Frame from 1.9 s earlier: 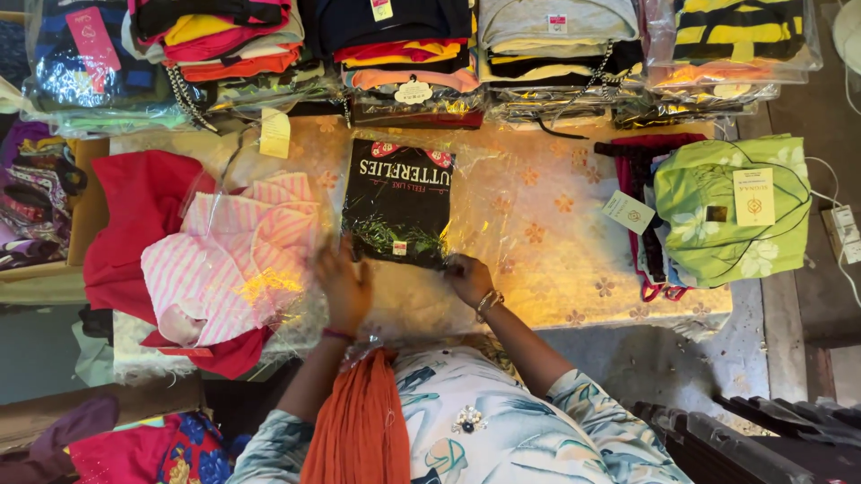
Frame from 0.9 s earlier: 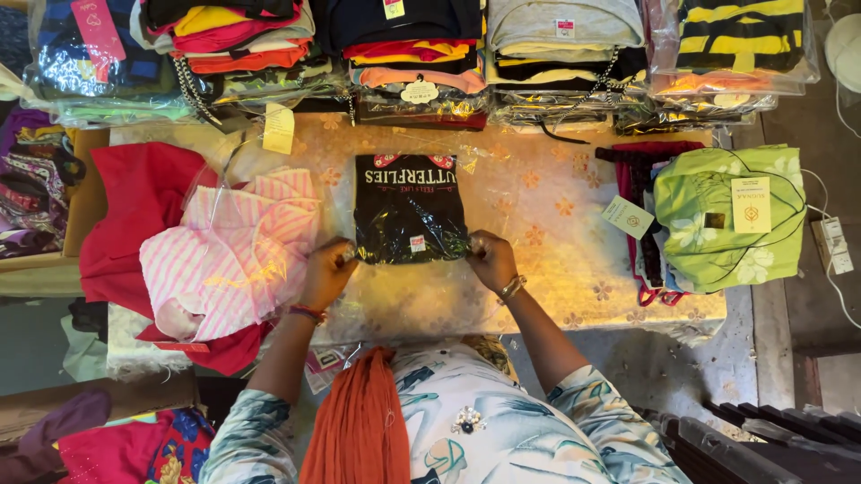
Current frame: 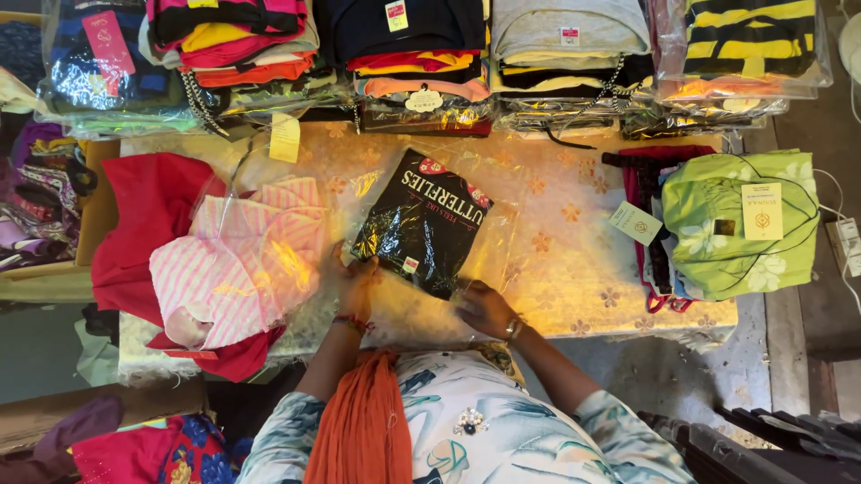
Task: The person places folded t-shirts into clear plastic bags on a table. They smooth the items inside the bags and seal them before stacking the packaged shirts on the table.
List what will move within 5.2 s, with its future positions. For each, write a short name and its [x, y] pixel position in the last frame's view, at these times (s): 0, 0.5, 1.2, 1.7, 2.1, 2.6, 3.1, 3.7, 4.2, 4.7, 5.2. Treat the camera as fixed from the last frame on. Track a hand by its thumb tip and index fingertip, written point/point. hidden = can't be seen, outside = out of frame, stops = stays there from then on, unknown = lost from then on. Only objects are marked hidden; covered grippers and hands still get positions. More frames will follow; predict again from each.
black Butterflies t-shirt in clear bag: [422, 223] [418, 227] [419, 229] [422, 230] [443, 274] [462, 277] [453, 269] [454, 275] [743, 103] [768, 35] [772, 29]
left hand: [375, 260]/[347, 241] [368, 255]/[329, 233] [370, 248]/[333, 237] [393, 248]/[385, 235] [424, 269]/[430, 241] [414, 259]/[417, 245] [408, 240]/[404, 248] [407, 240]/[404, 242] [418, 247]/[413, 245] [415, 250]/[410, 252] [418, 251]/[412, 252]
right hand: [458, 307]/[455, 290] [502, 211]/[508, 206] [421, 265]/[426, 224] [437, 255]/[438, 225] [458, 255]/[453, 180] [472, 231]/[473, 227] [493, 239]/[496, 227] [495, 260]/[502, 236] [822, 85]/[842, 62] outside unknown

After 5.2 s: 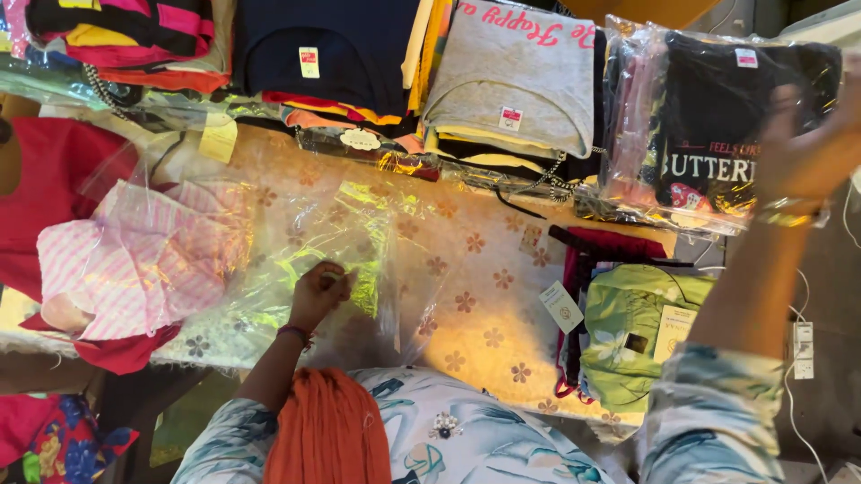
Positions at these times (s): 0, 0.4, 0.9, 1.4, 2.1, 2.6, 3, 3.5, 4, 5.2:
gray Be Happy t-shirt: [514, 78] [514, 78] [523, 78] [618, 80] [346, 262] [349, 289] [354, 296] [359, 292] [378, 316] [376, 288]
clear plastic bag: [172, 235] [172, 235] [172, 235] [172, 235] [172, 235] [172, 235] [172, 235] [172, 235] [172, 235] [153, 228]
left hand: [348, 277]/[342, 276] [359, 286]/[343, 277] [353, 288]/[345, 280] [372, 334]/[373, 287] [363, 323]/[380, 311] [334, 297]/[325, 268] [334, 314]/[313, 267] [330, 302]/[333, 275] [338, 346]/[362, 299] [172, 270]/[155, 240]

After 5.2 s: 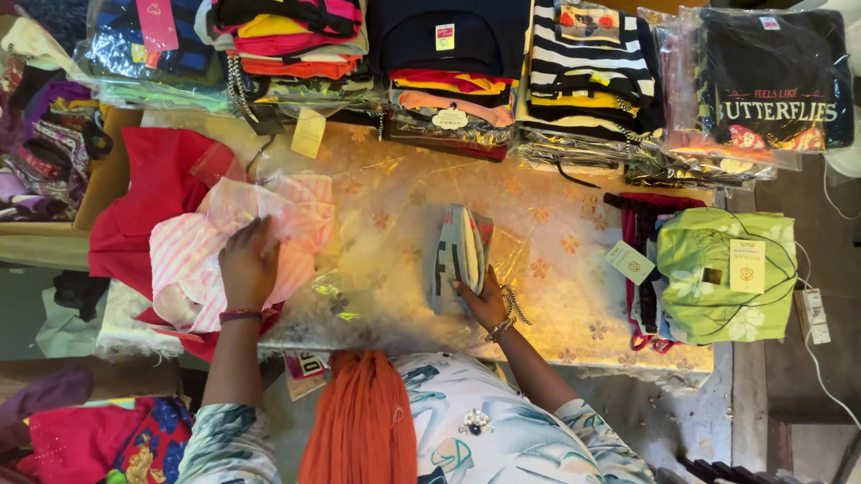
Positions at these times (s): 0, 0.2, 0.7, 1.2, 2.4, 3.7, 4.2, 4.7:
gray Be Happy t-shirt: [460, 258] [464, 260] [487, 267] [490, 266] [533, 267] [493, 282] [470, 301] [487, 276]
clear plastic bag: [262, 208] [288, 205] [407, 243] [434, 247] [452, 219] [425, 225] [505, 220] [604, 245]
left hand: [281, 246]/[267, 218] [317, 235]/[307, 206] [422, 292]/[427, 279] [429, 268]/[411, 230] [439, 281]/[448, 253] [441, 272]/[439, 268] [459, 258]/[463, 252] [495, 294]/[507, 286]
right hand: [456, 284]/[463, 269] [461, 285]/[467, 269] [486, 290]/[488, 276] [487, 291]/[491, 273] [544, 317]/[548, 288] [508, 323]/[508, 297] [500, 328]/[493, 303] [490, 322]/[489, 296]

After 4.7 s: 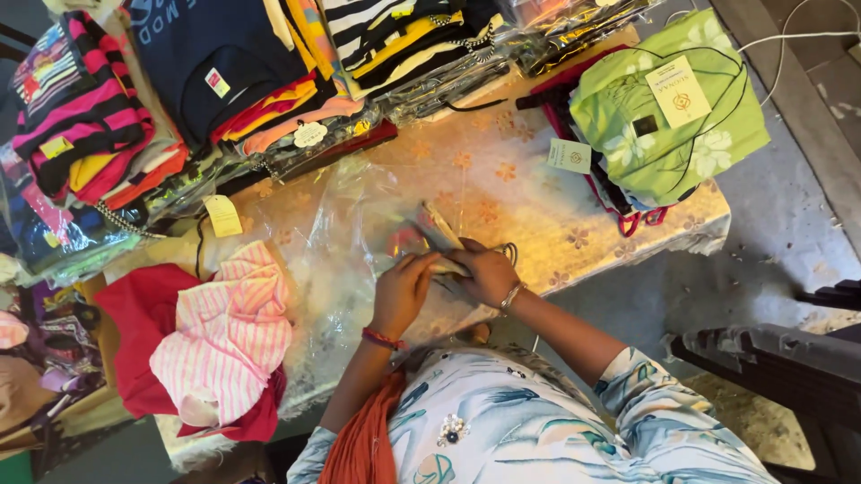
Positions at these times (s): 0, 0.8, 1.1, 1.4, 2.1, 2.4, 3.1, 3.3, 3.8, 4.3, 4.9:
gray Be Happy t-shirt: [428, 245] [374, 229] [385, 229] [381, 219] [373, 220] [370, 216] [373, 217] [374, 218] [371, 219] [371, 222] [396, 228]
clear plastic bag: [370, 229] [357, 233] [375, 234] [377, 227] [381, 229] [380, 231] [383, 231] [384, 230] [378, 231] [374, 233] [395, 241]
left hand: [427, 267]/[435, 252] [417, 280]/[408, 254] [369, 279]/[349, 269] [388, 278]/[353, 266] [391, 276]/[338, 260] [374, 265]/[321, 249] [428, 293]/[426, 259] [424, 284]/[421, 276] [422, 273]/[415, 272] [419, 284]/[414, 278] [436, 286]/[429, 284]
right hand: [455, 285]/[441, 262] [409, 267]/[403, 235] [424, 275]/[416, 261] [399, 281]/[376, 235] [427, 266]/[411, 232] [483, 281]/[471, 255] [503, 255]/[506, 242] [494, 260]/[492, 234] [509, 272]/[493, 260] [403, 264]/[385, 232] [444, 289]/[429, 269]

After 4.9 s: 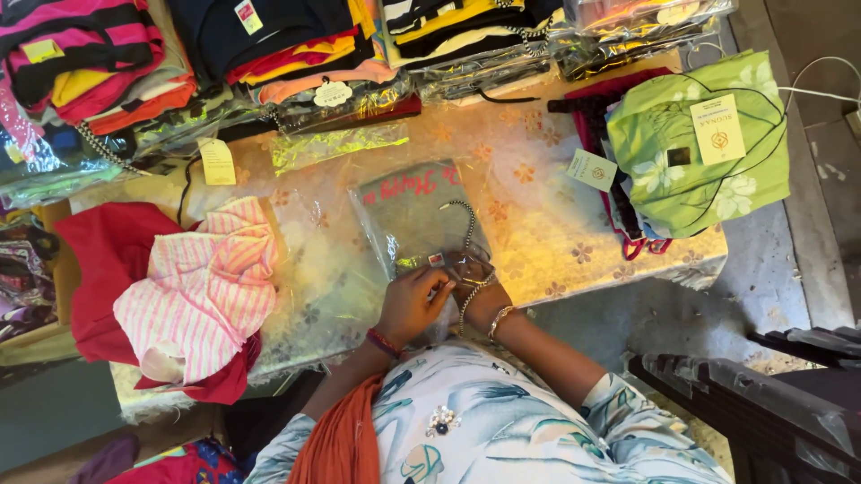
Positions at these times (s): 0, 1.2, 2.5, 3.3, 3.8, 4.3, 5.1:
gray Be Happy t-shirt: [420, 219] [422, 223] [419, 209] [417, 205] [404, 204] [403, 204] [407, 225]
clear plastic bag: [421, 231] [428, 234] [427, 229] [420, 216] [410, 216] [405, 220] [411, 230]
left hand: [453, 284]/[446, 281] [463, 300]/[460, 297] [394, 279]/[388, 274] [371, 257]/[365, 260] [365, 266]/[364, 256] [358, 238]/[363, 239] [363, 257]/[357, 249]
right hand: [450, 288]/[440, 266] [430, 252]/[442, 215] [506, 254]/[507, 251] [507, 220]/[512, 223] [497, 228]/[498, 230] [470, 257]/[467, 275] [473, 240]/[484, 216]

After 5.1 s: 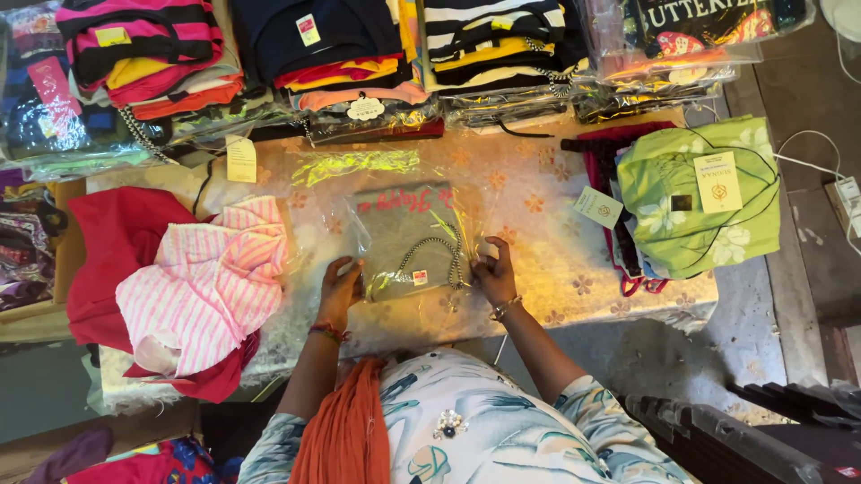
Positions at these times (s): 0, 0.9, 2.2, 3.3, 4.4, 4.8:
gray Be Happy t-shirt: [412, 242] [413, 245] outside outside stops
clear plastic bag: [414, 247] [414, 249] outside outside stops
black and white striped t-shirt: [494, 23] [494, 23] [494, 23] [494, 5] [513, 162] [456, 182]
left hand: [364, 269]/[357, 260] [381, 274]/[356, 238] [389, 279]/[379, 253] [432, 290]/[441, 261] [450, 297]/[462, 256] [388, 238]/[416, 230]
right hand: [472, 263]/[484, 242] [457, 265]/[477, 223] [808, 6]/outside [444, 51]/[439, 23] [570, 82]/[548, 76] [470, 219]/[455, 210]

